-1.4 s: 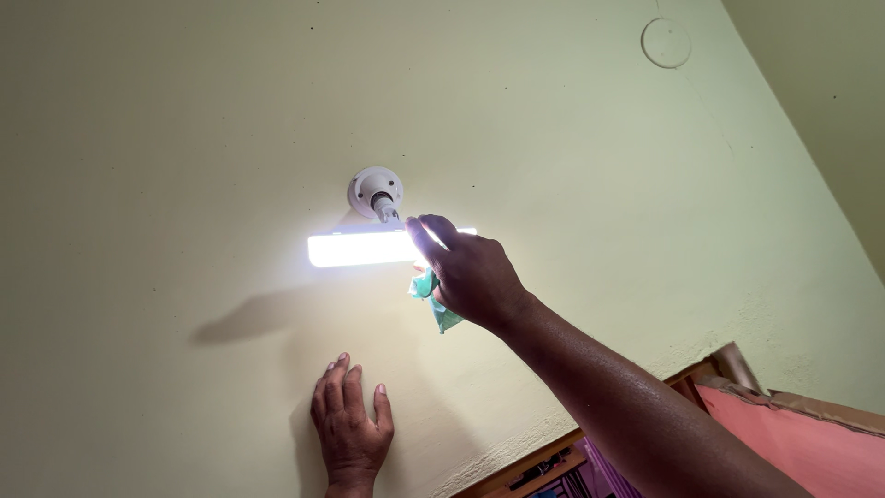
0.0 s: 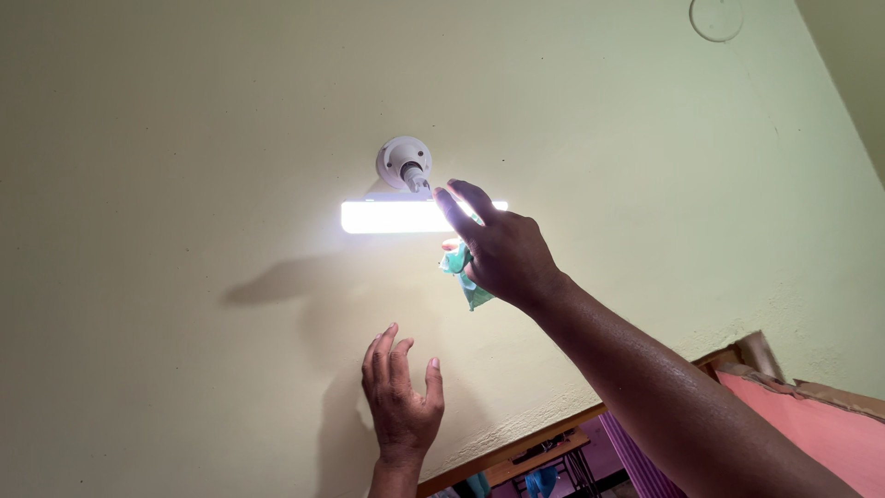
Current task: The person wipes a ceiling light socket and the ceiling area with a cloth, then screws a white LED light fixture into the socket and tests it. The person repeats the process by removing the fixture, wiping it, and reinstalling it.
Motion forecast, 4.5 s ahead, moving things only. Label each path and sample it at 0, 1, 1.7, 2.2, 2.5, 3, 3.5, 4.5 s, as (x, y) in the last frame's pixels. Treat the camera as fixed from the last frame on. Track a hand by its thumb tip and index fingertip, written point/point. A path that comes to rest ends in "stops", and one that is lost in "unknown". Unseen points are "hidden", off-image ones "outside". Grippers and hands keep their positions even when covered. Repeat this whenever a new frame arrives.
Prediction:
light blue-green cloth: (466, 275) (482, 357) (518, 463) (467, 389) (469, 374) (472, 381) (476, 388) (472, 394)
left hand: (431, 364)/(410, 340) (453, 351)/(471, 321) (509, 434)/(502, 409) (453, 370)/(451, 377) (460, 356)/(454, 363) (465, 361)/(460, 368) (474, 369)/(459, 378) (470, 377)/(454, 386)
right hand: (464, 244)/(444, 191) (444, 335)/(442, 279) (497, 465)/(463, 415) (533, 407)/(527, 369) (539, 398)/(543, 376) (537, 372)/(536, 351) (504, 269)/(529, 197) (429, 243)/(427, 196)

